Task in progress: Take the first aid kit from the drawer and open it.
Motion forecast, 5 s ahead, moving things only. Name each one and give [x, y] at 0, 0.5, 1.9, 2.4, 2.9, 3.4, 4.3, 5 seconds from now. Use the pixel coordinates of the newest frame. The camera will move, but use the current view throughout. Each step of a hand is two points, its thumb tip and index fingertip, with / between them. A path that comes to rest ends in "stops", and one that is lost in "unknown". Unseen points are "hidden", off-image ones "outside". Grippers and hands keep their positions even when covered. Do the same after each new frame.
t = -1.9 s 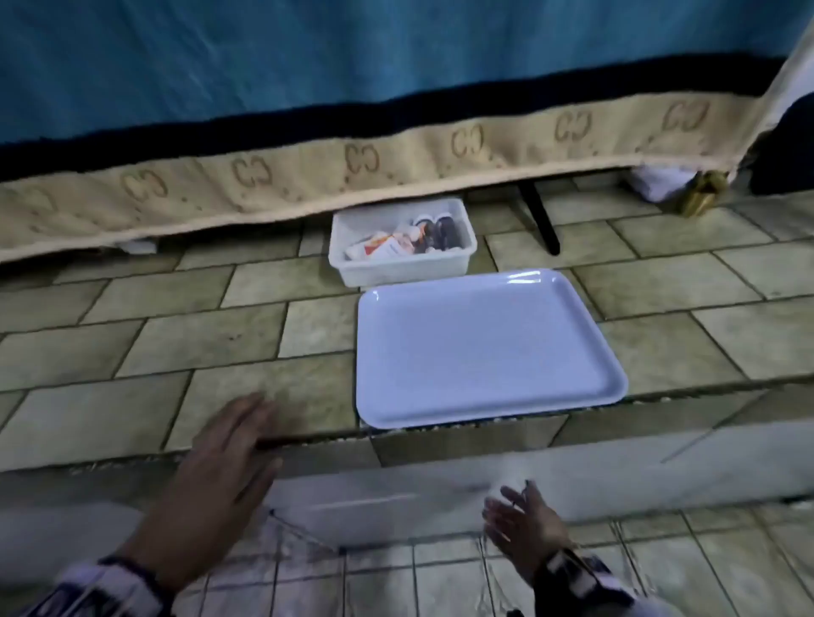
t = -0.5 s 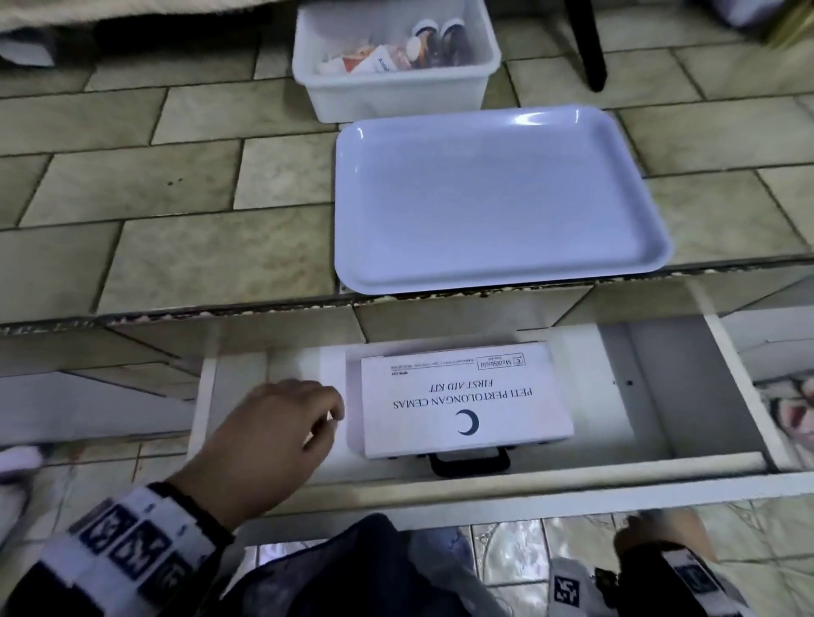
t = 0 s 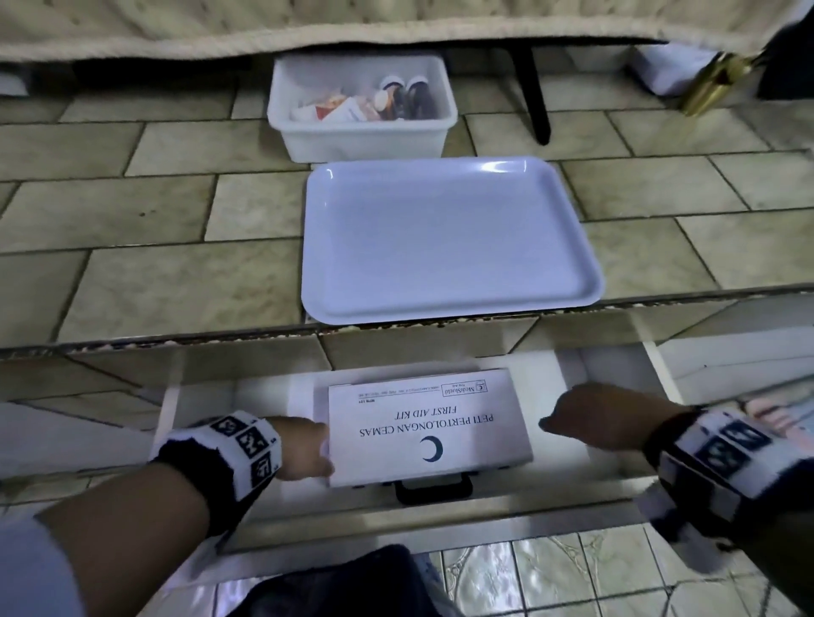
white wooden drawer: [426, 458] [426, 458] [426, 458] [432, 444] [435, 382] [232, 380] hidden hidden
white first aid kit case: [427, 427] [401, 429] [61, 219] [74, 216] [74, 216] [77, 212] [63, 121] [119, 101]
left hand: [338, 462]/[324, 440] [345, 430]/[321, 418] outside outside/[260, 526] [217, 440]/[208, 463] outside outside outside
right hand: [519, 408]/[558, 438] [487, 420]/[506, 434] [181, 184]/[187, 164] [494, 534]/[510, 512] [454, 456]/[463, 432] [197, 196]/[195, 218] [156, 22]/[160, 41] outside

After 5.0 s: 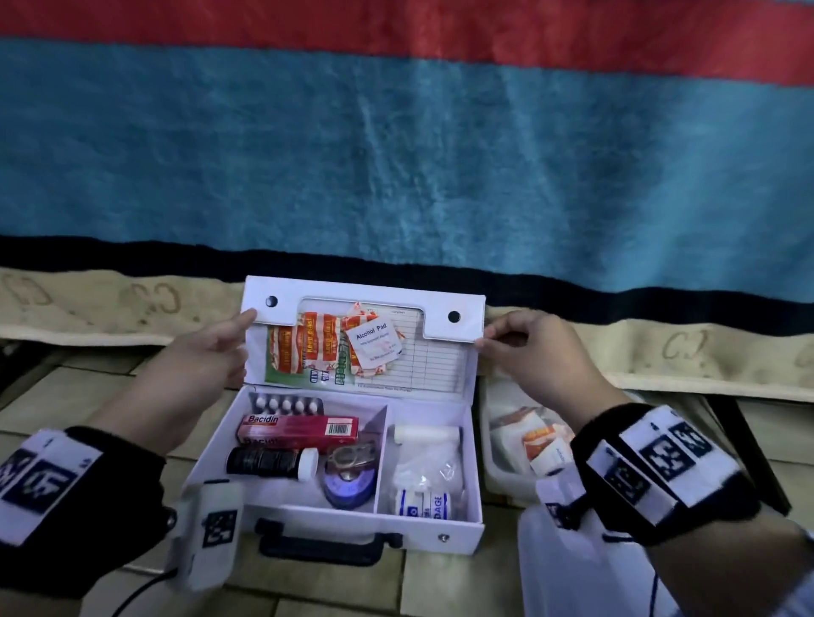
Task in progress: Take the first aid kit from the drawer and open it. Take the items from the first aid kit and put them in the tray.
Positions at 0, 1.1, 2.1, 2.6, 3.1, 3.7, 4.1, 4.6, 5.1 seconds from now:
white first aid kit case: [354, 426] [343, 417] [343, 417] [343, 417] [343, 417] [343, 417] [351, 420] [360, 415] [369, 407]
lavender plastic tray: [598, 579] [598, 579] [598, 579] [598, 579] [598, 579] [598, 579] outside outside outside
clear plastic container lid: [541, 433] [578, 430] outside [627, 531] [623, 521] [664, 524] hidden hidden hidden
left hand: [244, 355]/[253, 316] [503, 484]/[538, 470] [529, 463]/[544, 474] [544, 451]/[560, 465] [528, 467]/[542, 475] [540, 476]/[545, 450] [317, 543]/[305, 495] [263, 506]/[304, 517] [262, 491]/[245, 494]
right hand: [472, 341]/[481, 346] [521, 438]/[535, 446] outside [719, 517]/[746, 529] [715, 528]/[711, 524] [719, 511]/[728, 524] outside/[545, 570] outside/[513, 558] [465, 525]/[458, 498]

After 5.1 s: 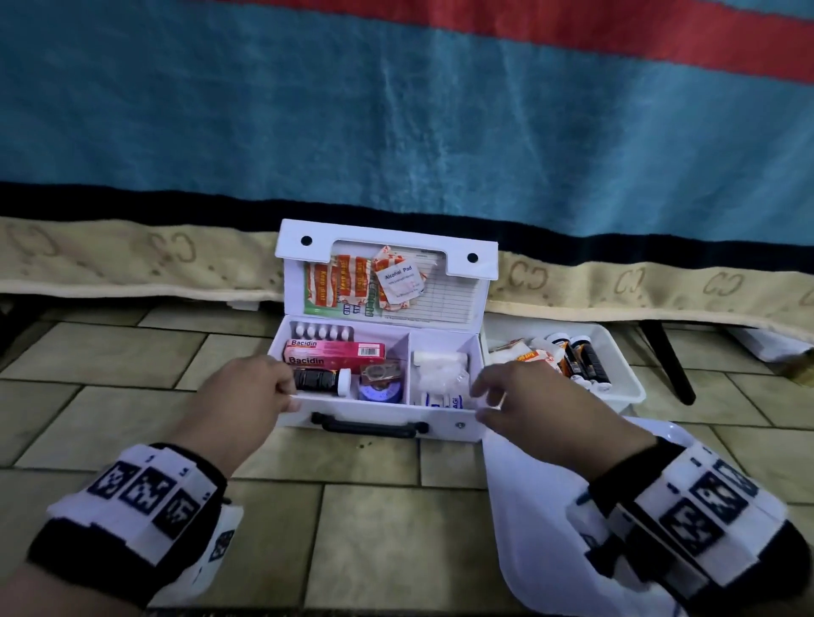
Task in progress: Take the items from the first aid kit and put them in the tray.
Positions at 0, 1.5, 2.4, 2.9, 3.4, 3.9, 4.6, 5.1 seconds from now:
blue tape roll: [380, 387] [523, 445] stops
small brownish clear packet: [380, 371] [380, 371] [374, 342] [595, 448] hidden hidden [571, 454] [571, 454]
black and orange tube with white cap: [320, 380] [320, 380] [320, 380] [320, 380] [320, 380] [322, 378] [554, 510] [524, 514]
right hand: [475, 408]/[466, 393] [515, 425]/[513, 417] [378, 359]/[375, 343] [574, 428]/[602, 457] [367, 378]/[368, 374] [335, 379]/[364, 381] [556, 567]/[553, 523] [454, 448]/[445, 424]

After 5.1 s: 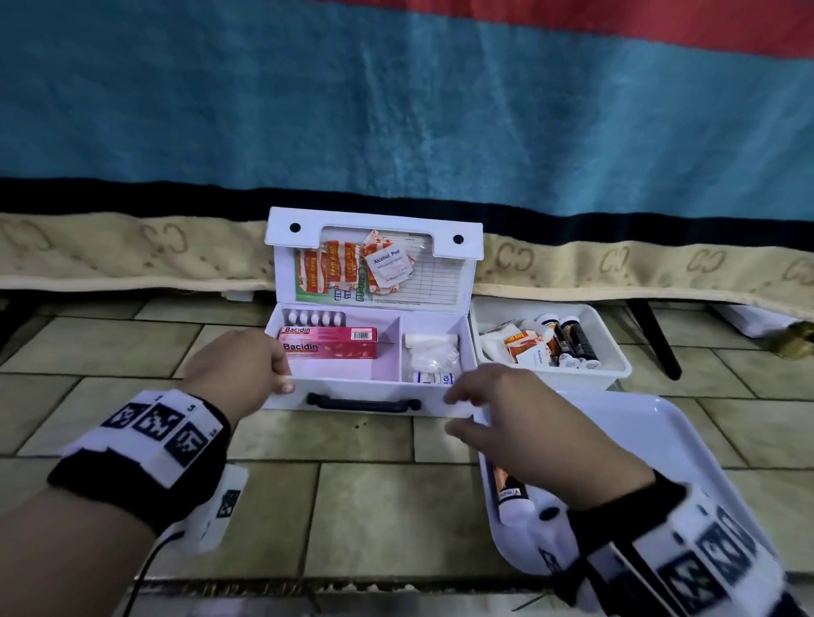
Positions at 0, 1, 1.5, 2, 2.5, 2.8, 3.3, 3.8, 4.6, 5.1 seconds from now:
pink Bacidin box: [327, 342] [476, 282] [640, 416] [631, 403] stops
pill blister pack: [314, 318] [314, 318] [314, 318] [314, 318] [314, 318] [312, 329] [304, 336] [576, 305] [600, 451] hidden
left hand: [293, 385]/[288, 380] [290, 384]/[286, 377] [289, 392]/[282, 387] [292, 390]/[285, 386] [283, 378]/[285, 381] [281, 374]/[287, 373] [286, 378]/[284, 377] [288, 390]/[281, 388] [327, 382]/[323, 390] [329, 379]/[322, 384]
right hand: [443, 419]/[434, 398] [531, 311]/[520, 312] [700, 433]/[674, 422] [494, 341]/[483, 337] [319, 348]/[320, 336] [332, 353]/[329, 338] [308, 373]/[308, 351] [602, 314]/[638, 289] [589, 400]/[591, 391] [415, 328]/[422, 316]

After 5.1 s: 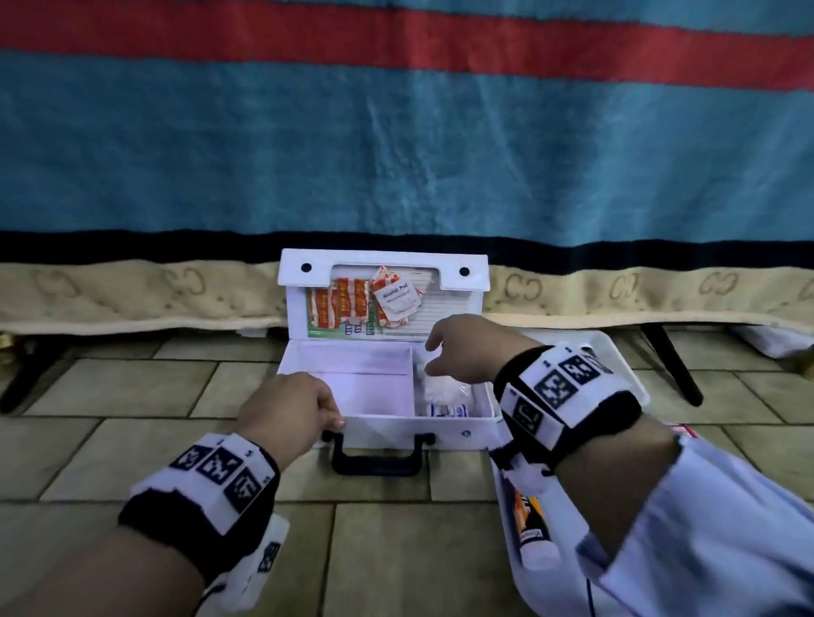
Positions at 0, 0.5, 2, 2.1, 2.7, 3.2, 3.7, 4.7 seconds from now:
bag of cotton swabs: [445, 385] [437, 359] [590, 543] stops
crepe bandage roll with blue print: [448, 410] [448, 410] hidden hidden [440, 395] [443, 374] [627, 461] [617, 505]
right hand: [427, 363]/[434, 350] [451, 349]/[458, 356] [413, 396]/[467, 430] [414, 387]/[466, 428] [445, 388]/[442, 364] [454, 376]/[445, 363] [656, 471]/[629, 444] [655, 533]/[634, 501]

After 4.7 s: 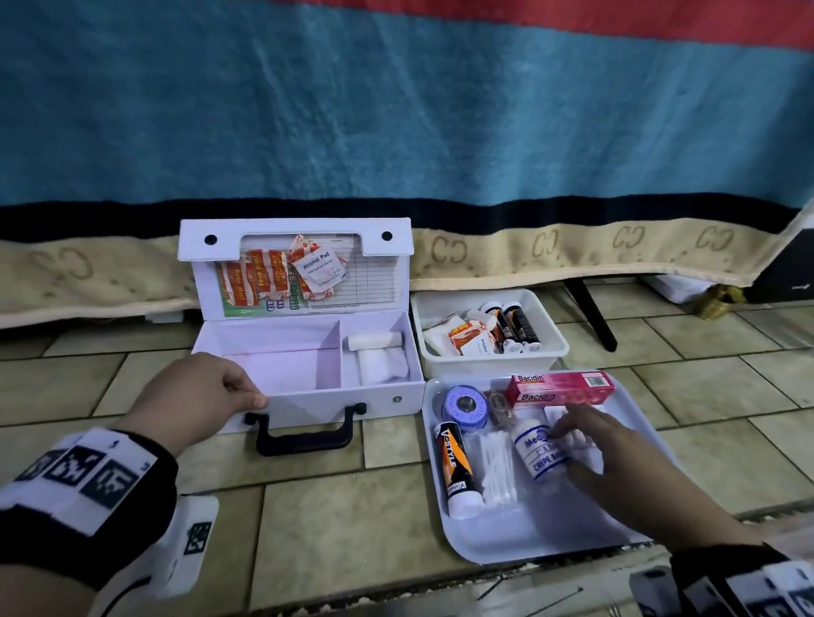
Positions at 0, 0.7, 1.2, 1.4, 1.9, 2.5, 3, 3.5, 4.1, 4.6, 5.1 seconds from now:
small white gauze roll: [374, 341] [354, 342] [352, 344] [351, 344] [348, 347] [659, 363] [634, 430] stops
white gauze pad packet: [382, 365] [382, 365] [382, 365] [382, 365] [382, 365] [382, 365] [382, 365] [395, 335] [415, 292] [628, 449] [603, 482]
right hand: [570, 469]/[551, 443] [374, 346]/[367, 341] [378, 345]/[366, 337] [360, 375]/[353, 369] [356, 360]/[364, 363] [646, 372]/[665, 406] [604, 373]/[606, 367] [370, 367]/[373, 361] [430, 290]/[410, 281] [650, 441]/[651, 452] [609, 462]/[607, 467]

